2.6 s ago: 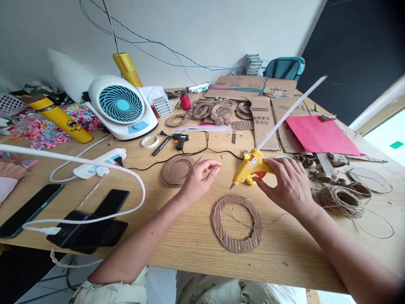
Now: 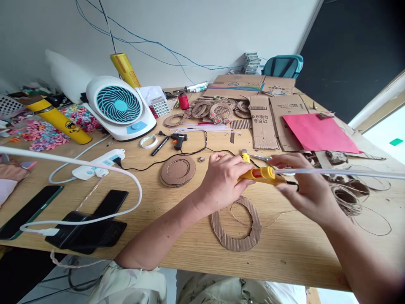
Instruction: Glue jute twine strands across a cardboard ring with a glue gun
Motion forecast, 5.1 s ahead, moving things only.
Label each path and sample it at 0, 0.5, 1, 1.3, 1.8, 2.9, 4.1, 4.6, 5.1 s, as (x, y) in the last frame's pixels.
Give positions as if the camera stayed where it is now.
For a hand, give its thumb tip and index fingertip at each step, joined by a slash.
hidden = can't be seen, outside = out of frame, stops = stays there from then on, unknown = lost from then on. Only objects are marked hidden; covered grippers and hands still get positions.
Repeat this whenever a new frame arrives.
yellow hot glue gun: (261, 174) (264, 170) (255, 180) (256, 180) (260, 177) (258, 178) hidden (283, 188) (270, 188)
long translucent glue stick: (342, 172) (345, 156) (332, 132) (336, 143) (335, 132) (339, 113) hidden (316, 173) (301, 173)
left hand: (255, 181)/(253, 171) (251, 167)/(254, 160) (273, 167)/(277, 171) (277, 168)/(285, 171) (273, 166)/(277, 168) (280, 163)/(282, 163) (247, 201)/(252, 206) (231, 200)/(232, 197) (231, 201)/(230, 194)
right hand: (275, 184)/(270, 166) (269, 183)/(266, 175) (268, 189)/(258, 174) (270, 187)/(262, 175) stops

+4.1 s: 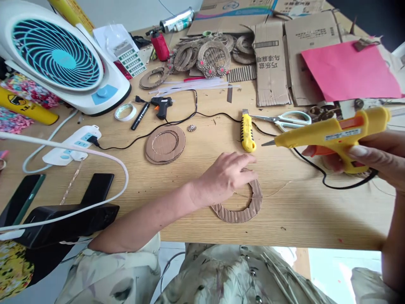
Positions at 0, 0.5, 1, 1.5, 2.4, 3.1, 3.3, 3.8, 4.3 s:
yellow hot glue gun: hidden (292, 154) (276, 156) (273, 155) (271, 153) (270, 152) stops
long translucent glue stick: hidden (345, 131) (324, 134) (321, 133) (315, 128) (313, 124) (311, 122) (310, 121) (310, 118)
left hand: (247, 174)/(253, 178) (228, 172)/(229, 170) (228, 174)/(226, 167) stops

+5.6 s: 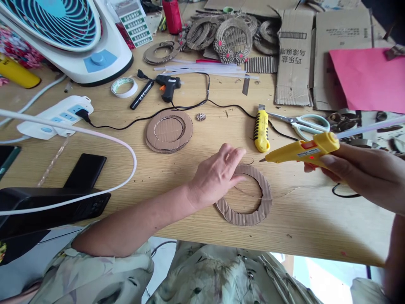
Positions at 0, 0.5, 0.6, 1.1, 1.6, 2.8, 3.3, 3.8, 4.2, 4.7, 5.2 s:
yellow hot glue gun: (307, 150) (321, 144) (322, 144) (327, 146) (325, 145) (327, 145) (327, 146) (330, 143) (331, 140) (329, 143) hidden
long translucent glue stick: (372, 127) (384, 128) (386, 129) (398, 130) (396, 131) (399, 131) outside (403, 126) (393, 125) (380, 128) hidden
large corrugated cardboard ring: (244, 194) (244, 194) (244, 194) (244, 194) (244, 194) (244, 194) (244, 197) (248, 188) (253, 184) stops
jute twine strand: (251, 195) (251, 198) (252, 198) (253, 199) (253, 198) (253, 199) (252, 199) (238, 174) (247, 184) (241, 186) (250, 200)
left hand: (244, 176)/(243, 156) (236, 167)/(245, 166) (242, 171)/(252, 170) (245, 173)/(252, 173) (249, 174)/(253, 172) (245, 173)/(247, 174) (246, 173)/(253, 171) (231, 172)/(234, 165) (235, 175)/(232, 168) (235, 175)/(239, 158) (242, 173)/(239, 176)
right hand: (321, 162)/(310, 165) (332, 155)/(313, 159) (334, 156)/(313, 159) (341, 156)/(316, 160) (337, 158)/(315, 161) (340, 156)/(313, 160) (342, 154)/(306, 161) unknown

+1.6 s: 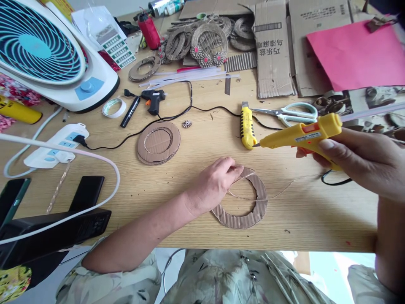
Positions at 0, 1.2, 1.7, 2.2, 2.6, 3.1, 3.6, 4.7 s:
yellow hot glue gun: (308, 135) (308, 135) (309, 136) (312, 132) (314, 129) (312, 132) hidden (256, 151)
long translucent glue stick: (373, 111) (375, 112) (393, 106) (380, 105) (371, 105) (359, 109) hidden (305, 128)
large corrugated cardboard ring: (239, 197) (239, 197) (239, 198) (242, 187) (246, 183) (246, 185) stops
jute twine strand: (246, 198) (246, 199) (245, 199) (230, 175) (239, 184) (233, 187) (242, 201) (243, 199)
left hand: (238, 174)/(244, 172) (235, 174)/(238, 174) (236, 174)/(244, 170) (223, 174)/(225, 166) (226, 177)/(223, 170) (226, 176)/(228, 159) (230, 175)/(229, 178) (230, 181)/(219, 173)
right hand: (319, 147)/(302, 152) (320, 145)/(300, 152) (323, 142)/(292, 154) unknown

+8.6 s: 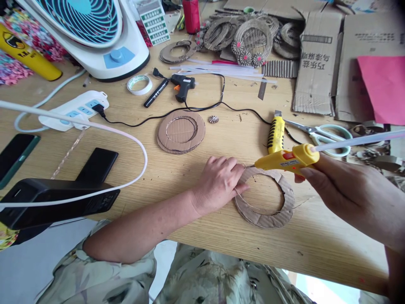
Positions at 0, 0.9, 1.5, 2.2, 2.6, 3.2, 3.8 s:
yellow hot glue gun: (292, 159) (290, 158) (296, 157) (311, 156) (343, 145) (347, 147) (347, 148)
long translucent glue stick: (361, 140) (361, 140) (364, 139) (380, 144) outside outside outside
jute twine strand: (263, 212) (262, 213) (262, 213) (261, 214) (260, 207) (257, 202) (258, 204)
left hand: (250, 188)/(238, 176) (252, 188)/(238, 176) (250, 188)/(238, 176) (252, 187)/(248, 171) (240, 175)/(240, 166) (245, 182)/(248, 171) (244, 181)/(253, 169)
right hand: (303, 174)/(301, 178) (304, 175)/(304, 178) (306, 173)/(305, 177) (323, 172)/(316, 174) (353, 162)/(330, 164) (358, 164)/(336, 165) (360, 164)/(337, 167)

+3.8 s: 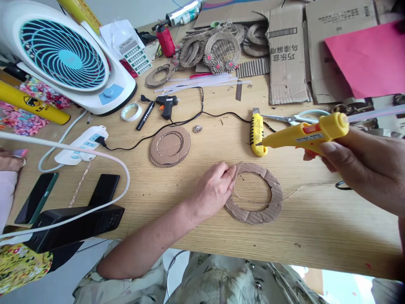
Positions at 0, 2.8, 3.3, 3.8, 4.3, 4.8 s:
yellow hot glue gun: (311, 135) (351, 115) (299, 142) (280, 153) (282, 153) (284, 152)
long translucent glue stick: (377, 113) outside (369, 112) (340, 129) (339, 132) (344, 131)
jute twine strand: (248, 202) (255, 202) (252, 211) (253, 192) stops
left hand: (232, 181)/(239, 169) (248, 173)/(264, 167) (236, 176)/(224, 179) stops
right hand: (321, 148)/(310, 154) (374, 115)/(325, 135) (310, 148)/(292, 161) (291, 166)/(286, 170) (294, 166)/(295, 172) (295, 164)/(295, 170)

